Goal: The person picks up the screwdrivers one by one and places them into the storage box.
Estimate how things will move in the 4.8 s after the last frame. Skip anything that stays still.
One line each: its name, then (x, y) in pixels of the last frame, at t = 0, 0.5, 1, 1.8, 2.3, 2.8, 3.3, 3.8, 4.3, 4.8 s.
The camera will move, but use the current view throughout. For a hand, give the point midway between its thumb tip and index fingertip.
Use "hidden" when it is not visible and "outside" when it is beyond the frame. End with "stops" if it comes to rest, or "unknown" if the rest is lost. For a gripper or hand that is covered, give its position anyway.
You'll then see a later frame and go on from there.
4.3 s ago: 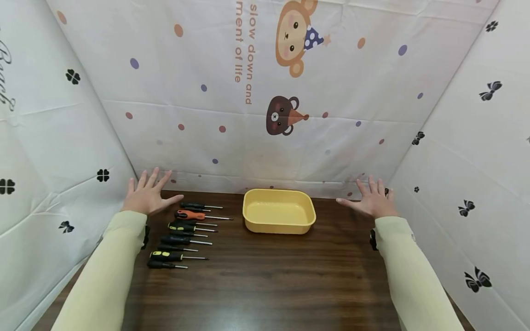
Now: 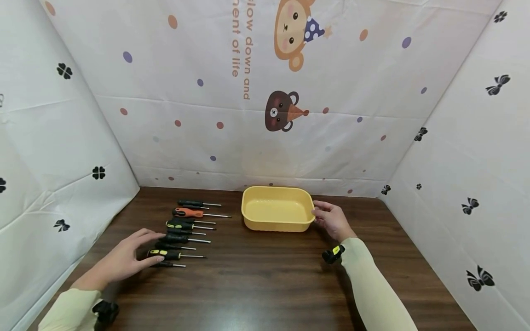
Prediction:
small black screwdriver: (166, 264) (166, 264) (166, 264) (165, 264) (165, 263) (165, 262) (166, 263) (170, 257) (187, 241) (201, 227)
left hand: (164, 249) (157, 257) (154, 260) (153, 266) (154, 269) (154, 270) (154, 271) (161, 262) (178, 245) (192, 233)

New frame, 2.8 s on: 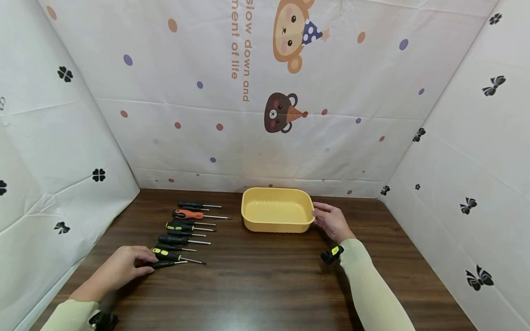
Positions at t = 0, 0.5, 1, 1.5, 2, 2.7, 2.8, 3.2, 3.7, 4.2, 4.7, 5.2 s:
small black screwdriver: (166, 264) (166, 264) (170, 259) (187, 242) (201, 228) (219, 213) (222, 211) (228, 208) (238, 205) (245, 202) (254, 203) (262, 205)
left hand: (154, 272) (154, 272) (161, 263) (178, 247) (192, 234) (213, 216) (216, 214) (223, 211) (234, 208) (240, 205) (249, 205) (257, 207)

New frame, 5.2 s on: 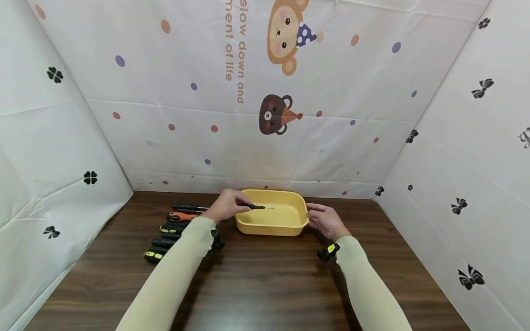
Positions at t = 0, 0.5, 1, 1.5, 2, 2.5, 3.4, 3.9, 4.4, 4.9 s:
small black screwdriver: (257, 207) (262, 211) (263, 211) (265, 211) (266, 214) (265, 218) stops
left hand: (252, 209) (258, 213) (259, 213) (261, 213) (263, 215) (258, 220) (261, 221) (260, 215) (253, 208) (240, 214)

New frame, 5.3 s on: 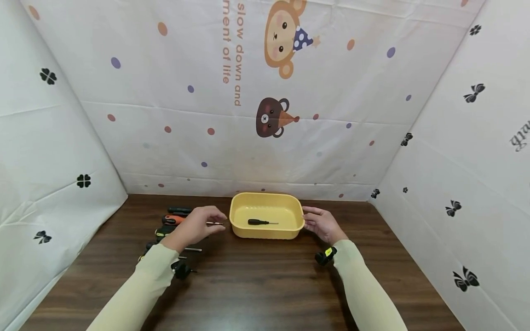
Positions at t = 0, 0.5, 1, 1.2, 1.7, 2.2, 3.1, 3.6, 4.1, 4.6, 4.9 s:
black and yellow screwdriver: (189, 270) (189, 270) (189, 270) (189, 270) (189, 270) (156, 265) (158, 265) (160, 267) (162, 265) (170, 257) (179, 251)
left hand: (226, 227) (208, 240) (187, 249) (178, 253) (166, 259) (159, 263) (155, 268) (153, 271) (155, 269) (163, 257) (173, 250)

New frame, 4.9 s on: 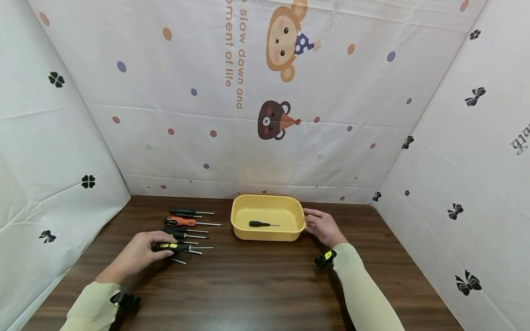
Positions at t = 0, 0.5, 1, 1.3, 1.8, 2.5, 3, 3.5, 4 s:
black and yellow screwdriver: (181, 247) (193, 239) (202, 233) (208, 228) (224, 222) (245, 216) (256, 217) (262, 222) (264, 225)
left hand: (174, 250) (186, 241) (196, 235) (202, 232) (219, 224) (241, 217) (251, 218) (259, 223) (260, 228)

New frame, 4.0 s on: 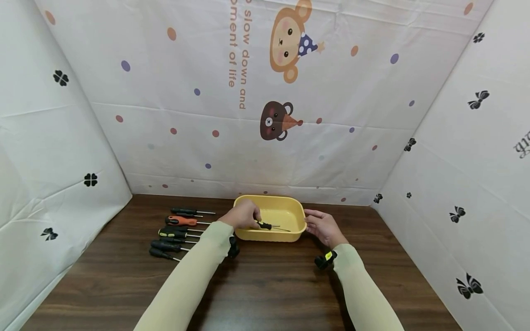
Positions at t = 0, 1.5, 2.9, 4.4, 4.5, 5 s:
left hand: (261, 229) (259, 230) (245, 222) (198, 248) (194, 249) (180, 253)

